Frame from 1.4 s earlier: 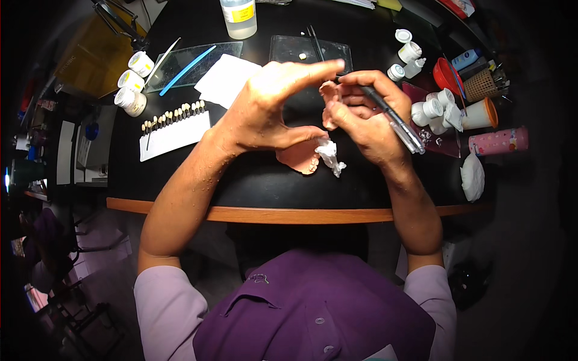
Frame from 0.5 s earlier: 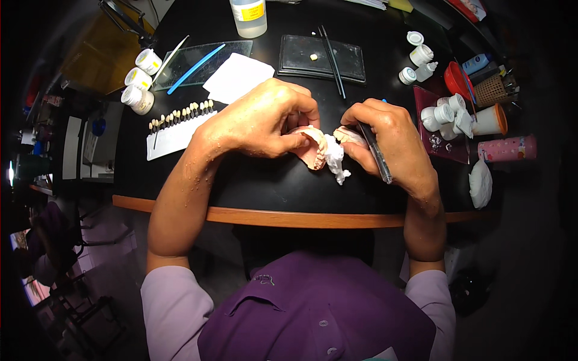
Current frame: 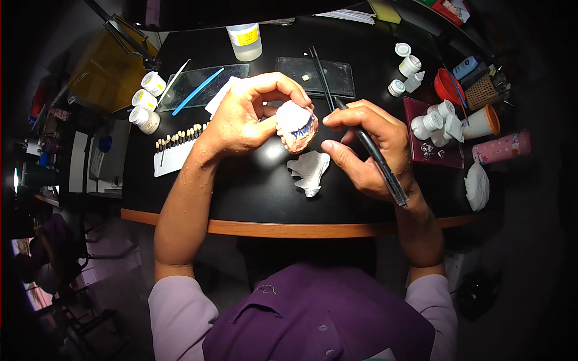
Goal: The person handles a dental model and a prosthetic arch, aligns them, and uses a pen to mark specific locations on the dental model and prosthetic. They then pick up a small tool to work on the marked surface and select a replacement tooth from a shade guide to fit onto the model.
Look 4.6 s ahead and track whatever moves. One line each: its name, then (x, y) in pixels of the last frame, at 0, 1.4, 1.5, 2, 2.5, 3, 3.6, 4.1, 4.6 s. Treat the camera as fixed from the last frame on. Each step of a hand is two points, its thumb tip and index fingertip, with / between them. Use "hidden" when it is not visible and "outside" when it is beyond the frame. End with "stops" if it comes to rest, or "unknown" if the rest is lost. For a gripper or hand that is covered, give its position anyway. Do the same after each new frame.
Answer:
pink full-arch dental cast with blue writing: (297, 126) (301, 130) (301, 130) (325, 101) (323, 99) (322, 101) (320, 100) (326, 97) (315, 101)
black pen: (376, 157) (362, 162) (362, 162) (393, 150) (390, 144) (404, 140) (399, 145) (392, 151) (396, 145)
left hand: (291, 116)/(302, 103) (298, 121)/(311, 98) (298, 122)/(311, 99) (301, 111)/(312, 88) (318, 125)/(322, 74) (318, 125)/(319, 80) (317, 118)/(319, 72) (298, 97)/(327, 89) (286, 67)/(314, 112)
right hand: (330, 140)/(331, 121) (312, 151)/(327, 122) (312, 151)/(327, 122) (337, 120)/(342, 107) (333, 117)/(337, 108) (381, 102)/(372, 89) (368, 124)/(362, 105) (359, 128)/(361, 113) (362, 109)/(360, 97)

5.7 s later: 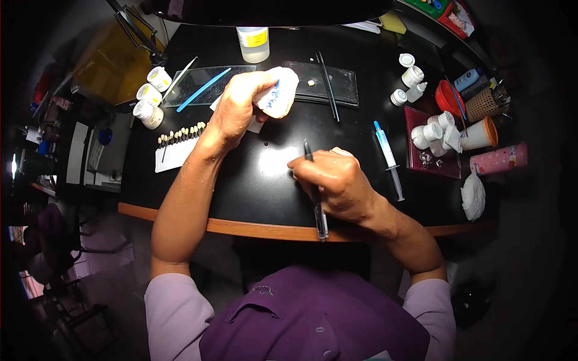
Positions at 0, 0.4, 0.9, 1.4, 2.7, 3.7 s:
pink full-arch dental cast with blue writing: (278, 92) (314, 142) (311, 136) (303, 125) (304, 140) (303, 140)
black pen: (315, 190) (357, 161) (355, 167) (349, 177) (373, 176) (367, 173)
crumpled white tissue: (338, 152) (333, 122) (328, 144) (313, 167) (291, 186) (291, 186)
left hand: (270, 71)/(284, 90) (315, 119)/(308, 141) (308, 122)/(299, 135) (305, 116)/(290, 126) (310, 111)/(304, 130) (311, 118)/(298, 123)
right hand: (300, 180)/(300, 168) (327, 126)/(346, 132) (328, 134)/(342, 138) (310, 150)/(327, 152) (327, 153)/(341, 145) (326, 154)/(335, 145)

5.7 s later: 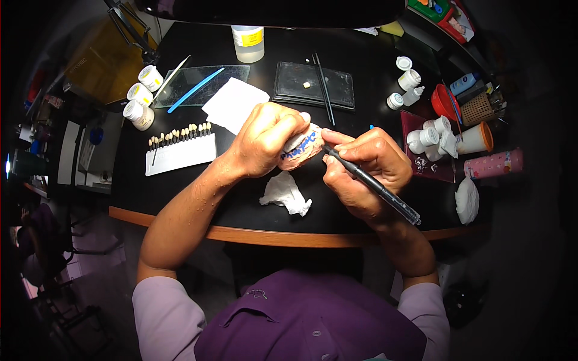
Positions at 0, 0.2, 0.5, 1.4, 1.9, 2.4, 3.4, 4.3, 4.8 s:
pink full-arch dental cast with blue writing: (301, 147) (301, 147) (301, 148) (301, 148) (299, 146) (275, 103) (312, 172) (308, 162) (304, 145)
black pen: (372, 184) (369, 183) (371, 184) (371, 185) (376, 182) (343, 215) hidden hidden (349, 43)
left hand: (310, 129)/(299, 124) (310, 129)/(299, 125) (310, 130)/(302, 123) (309, 129)/(298, 127) (305, 124)/(296, 122) (275, 85)/(273, 95) (330, 158)/(308, 153) (317, 152)/(299, 150) (308, 141)/(287, 142)
right hand: (326, 158)/(342, 152) (325, 157)/(342, 153) (326, 156)/(342, 152) (327, 157)/(343, 152) (336, 154)/(350, 149) (305, 194)/(305, 189) (344, 29)/(362, 50) (343, 30)/(343, 27) (314, 82)/(310, 76)

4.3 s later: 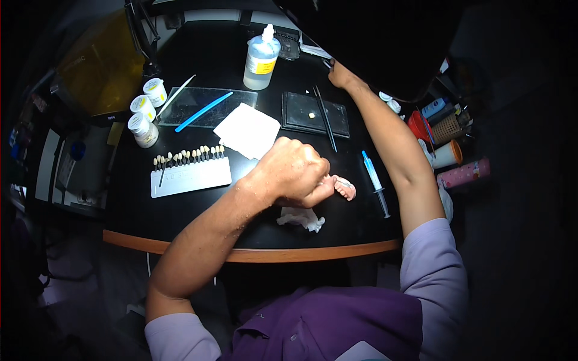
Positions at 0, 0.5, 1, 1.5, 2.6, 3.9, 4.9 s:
pink full-arch dental cast with blue writing: (318, 185) (313, 170) (310, 169) (309, 184) hidden hidden hidden
small pink partial dental model: (344, 188) (344, 188) (344, 188) (344, 188) (351, 193) (356, 171) (349, 176)
small ivory tooth crown: (312, 115) (324, 117) (337, 119) (373, 141) (389, 147) (369, 164) (354, 171)
left hand: (326, 176)/(309, 174) (317, 166)/(296, 167) (314, 165)/(297, 163) (317, 202)/(298, 185) (335, 194)/(348, 189) (349, 170)/(346, 166) (343, 165)/(338, 169)
right hand: (335, 63)/(335, 60) (315, 112)/(312, 107) (341, 118)/(339, 112) (374, 143)/(368, 133) (394, 146)/(382, 140) (368, 165)/(367, 158) (356, 173)/(355, 168)

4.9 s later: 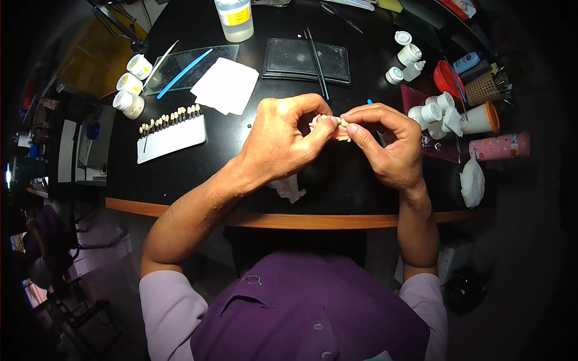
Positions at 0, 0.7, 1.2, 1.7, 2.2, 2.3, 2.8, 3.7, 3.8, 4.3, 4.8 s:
small pink partial dental model: (332, 128) (335, 129) (334, 130) (341, 118) (335, 123) (335, 122) (332, 121) (333, 124) (331, 123) (325, 105) (331, 115)
small ivory tooth crown: (343, 122) (339, 122) (338, 123) (349, 122) (346, 126) (345, 125) (342, 121) (337, 109) (337, 108) (334, 101) (331, 98)
left hand: (330, 115)/(327, 121) (324, 110)/(321, 126) (320, 110)/(320, 130) (331, 117)/(332, 113) (330, 138)/(339, 96) (331, 141)/(339, 98) (339, 140)/(329, 103) (339, 138)/(330, 106) (339, 136)/(328, 105) (328, 112)/(328, 94) (320, 105)/(339, 100)
right hand: (350, 125)/(347, 118) (343, 145)/(339, 117) (338, 140)/(339, 118) (347, 125)/(352, 108) (347, 130)/(355, 110) (347, 127)/(357, 110) (348, 126)/(349, 120) (344, 131)/(347, 120) (343, 132)/(347, 119) (358, 146)/(343, 101) (365, 148)/(346, 98)

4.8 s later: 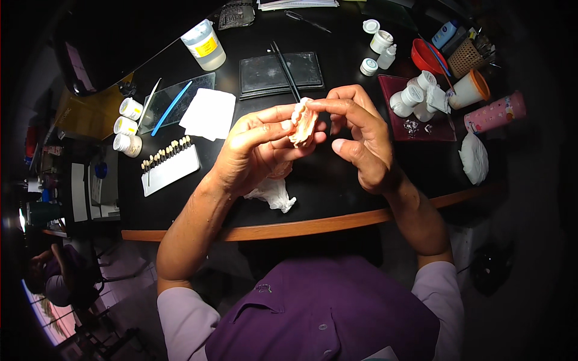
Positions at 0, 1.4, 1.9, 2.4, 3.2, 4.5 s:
small pink partial dental model: (303, 124) (288, 108) (279, 104) (296, 121) stops
crumpled white tissue: (273, 194) (273, 194) (264, 194) (297, 129) (308, 131) (299, 127)
small ivory tooth crown: (300, 107) (285, 99) (294, 106) (303, 113) (295, 115) hidden
left hand: (288, 117)/(312, 107) (290, 118)/(283, 92) (282, 115)/(275, 90) (294, 130)/(295, 105) (289, 128)/(293, 103) (294, 131)/(295, 109)
right hand: (341, 149)/(314, 104) (320, 125)/(317, 108) (285, 206)/(266, 198) (318, 135)/(303, 117) (317, 141)/(303, 123) (312, 136)/(294, 122)

